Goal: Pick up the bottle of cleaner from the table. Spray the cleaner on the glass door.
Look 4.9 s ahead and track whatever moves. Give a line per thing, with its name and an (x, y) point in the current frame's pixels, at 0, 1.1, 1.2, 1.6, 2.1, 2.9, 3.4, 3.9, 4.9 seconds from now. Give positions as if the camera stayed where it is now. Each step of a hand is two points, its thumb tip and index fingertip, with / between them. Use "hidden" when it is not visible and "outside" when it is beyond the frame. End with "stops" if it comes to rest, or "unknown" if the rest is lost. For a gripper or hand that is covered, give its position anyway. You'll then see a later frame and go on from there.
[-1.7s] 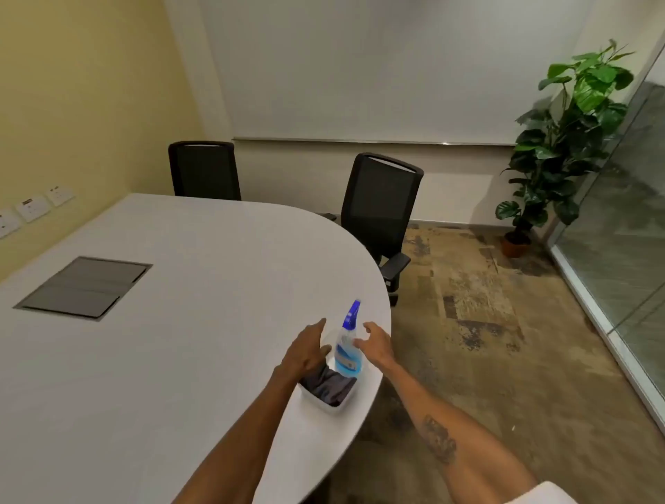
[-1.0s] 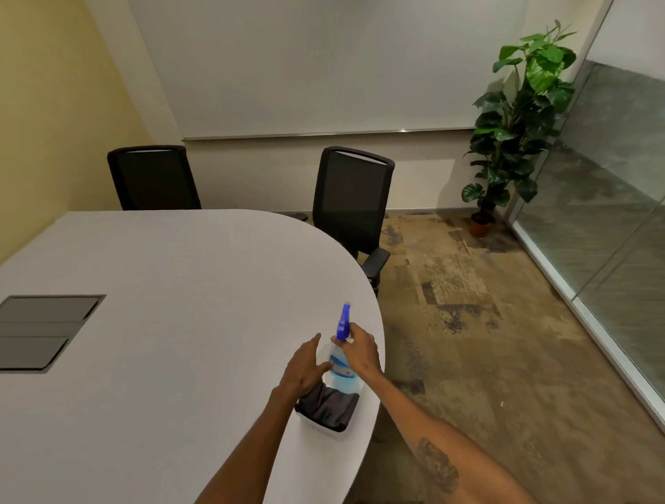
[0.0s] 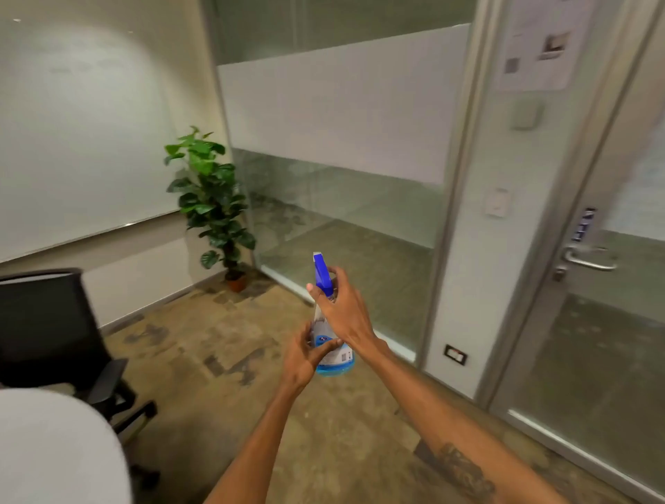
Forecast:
spray bottle with blue nozzle: (329, 325) outside outside outside outside outside outside outside outside
left hand: (351, 341)/(337, 325) outside outside outside outside outside outside outside outside
right hand: (319, 282)/(330, 274) outside outside outside outside outside outside outside outside

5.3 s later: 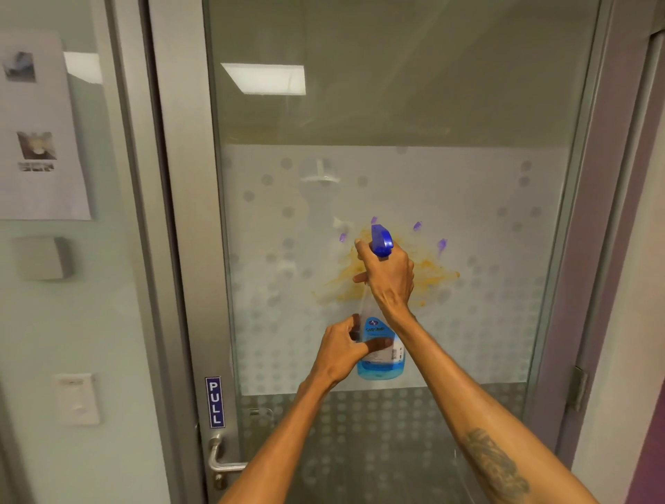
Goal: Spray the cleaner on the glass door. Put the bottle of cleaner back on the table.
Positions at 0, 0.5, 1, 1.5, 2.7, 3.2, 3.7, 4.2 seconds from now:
spray bottle with blue nozzle: (379, 315) (356, 328) (348, 333) (292, 377) hidden hidden hidden hidden
left hand: (387, 336)/(376, 325) (361, 351)/(351, 340) (355, 356)/(343, 346) (299, 416)/(285, 395) unknown
right hand: (363, 243)/(368, 259) (341, 260)/(344, 272) (332, 265)/(342, 263) (269, 342)/(284, 346) unknown

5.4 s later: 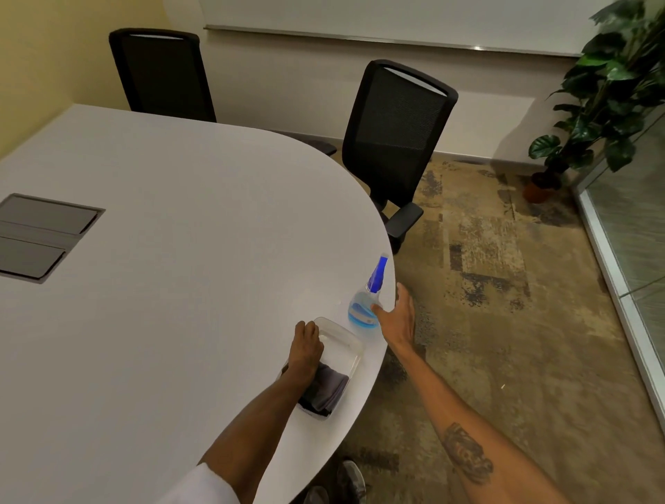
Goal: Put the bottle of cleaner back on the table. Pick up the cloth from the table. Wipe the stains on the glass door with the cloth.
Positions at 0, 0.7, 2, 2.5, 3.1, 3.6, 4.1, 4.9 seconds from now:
gray folded cloth: (323, 388) (312, 376) outside hidden hidden hidden hidden hidden
left hand: (312, 346)/(314, 325) (312, 359)/(310, 348) outside unknown
right hand: (372, 301)/(397, 286) (333, 369)/(332, 343) unknown

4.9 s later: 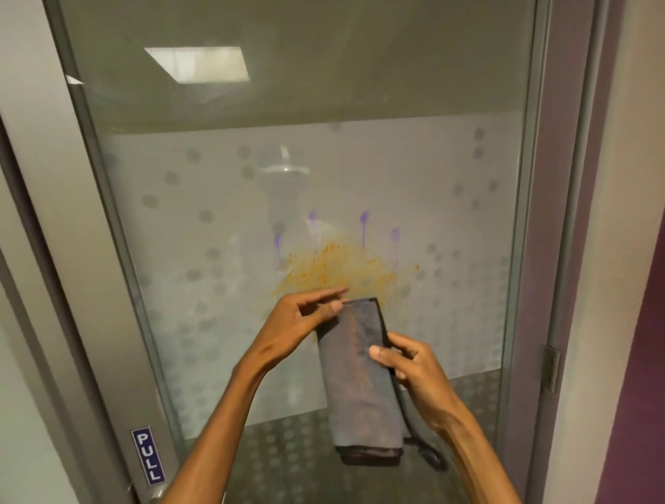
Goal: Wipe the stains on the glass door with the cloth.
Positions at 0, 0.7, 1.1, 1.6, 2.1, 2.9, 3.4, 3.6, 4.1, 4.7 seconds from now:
gray folded cloth: (359, 381) (431, 248) (432, 251) (423, 259) (427, 283) (421, 369) (336, 381) (386, 354) (370, 327) (425, 297)
left hand: (336, 296)/(341, 282) (213, 250)/(200, 214) (214, 253)/(200, 216) (218, 251)/(202, 215) (221, 252)/(201, 216) (222, 253)/(200, 217) (214, 251)/(198, 217) stops
right hand: (373, 346)/(368, 332) (414, 247)/(422, 231) (415, 244)/(438, 210) (408, 264)/(412, 232) (406, 280)/(410, 249) (413, 370)/(410, 340) (336, 381)/(318, 360) (376, 348)/(373, 320) (350, 324)/(364, 292) (411, 281)/(437, 257)

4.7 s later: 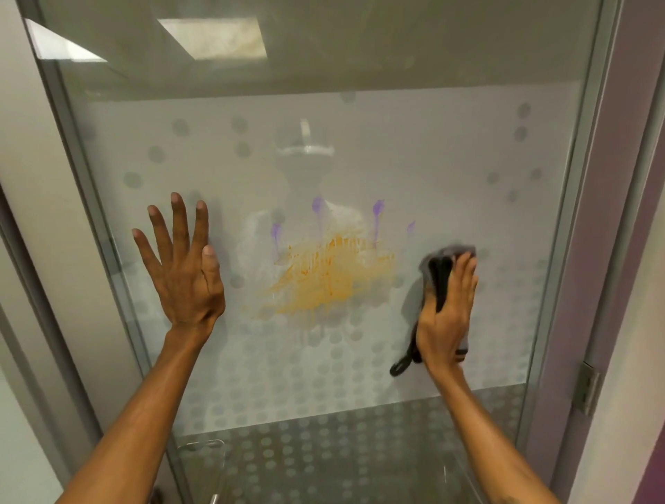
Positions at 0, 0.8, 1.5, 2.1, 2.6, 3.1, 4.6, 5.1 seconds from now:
gray folded cloth: (445, 303) (425, 241) (430, 302) (379, 380) (298, 363) (370, 352) (364, 316) (269, 335)
left hand: (203, 242)/(188, 201) (205, 242)/(187, 201) (204, 245)/(188, 203) (203, 252)/(185, 209) (202, 253)/(185, 211) (200, 254)/(184, 212) (178, 262)/(161, 223) (177, 264)/(162, 224)
right hand: (429, 283)/(462, 258) (406, 221)/(436, 184) (417, 283)/(439, 250) (377, 375)/(362, 342) (270, 362)/(273, 324) (373, 340)/(375, 310) (357, 314)/(326, 290) (254, 345)/(231, 316)

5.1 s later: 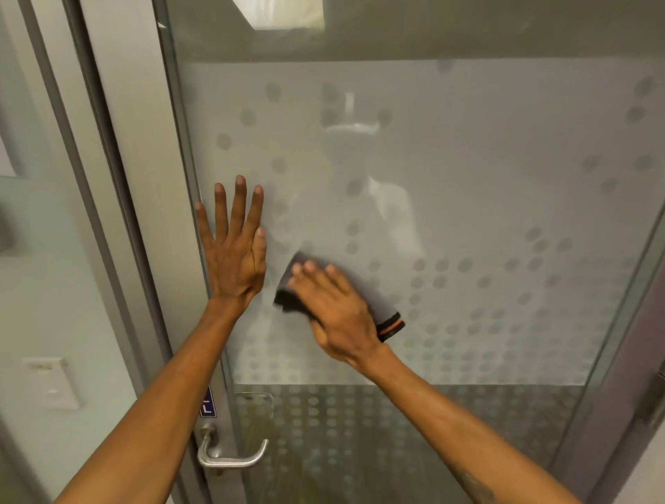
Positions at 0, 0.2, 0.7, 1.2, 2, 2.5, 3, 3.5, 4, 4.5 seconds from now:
gray folded cloth: (335, 302) (368, 349) (343, 314) (347, 378) (288, 372) (385, 375) (534, 370) (524, 368) (496, 322) (450, 292)
left hand: (257, 226)/(247, 186) (256, 226)/(246, 188) (258, 229)/(242, 191) (263, 227)/(243, 191) (266, 229)/(245, 193) (262, 229)/(241, 193) (253, 229)/(240, 196) (268, 227)/(245, 199) (274, 229)/(244, 197) (275, 229)/(244, 193)
right hand: (319, 311)/(301, 281) (363, 348)/(333, 332) (323, 313)/(313, 276) (337, 387)/(319, 382) (271, 387)/(255, 377) (367, 392)/(350, 388) (511, 374)/(505, 338) (478, 359)/(507, 321) (513, 279)/(547, 277) (416, 269)/(457, 241)

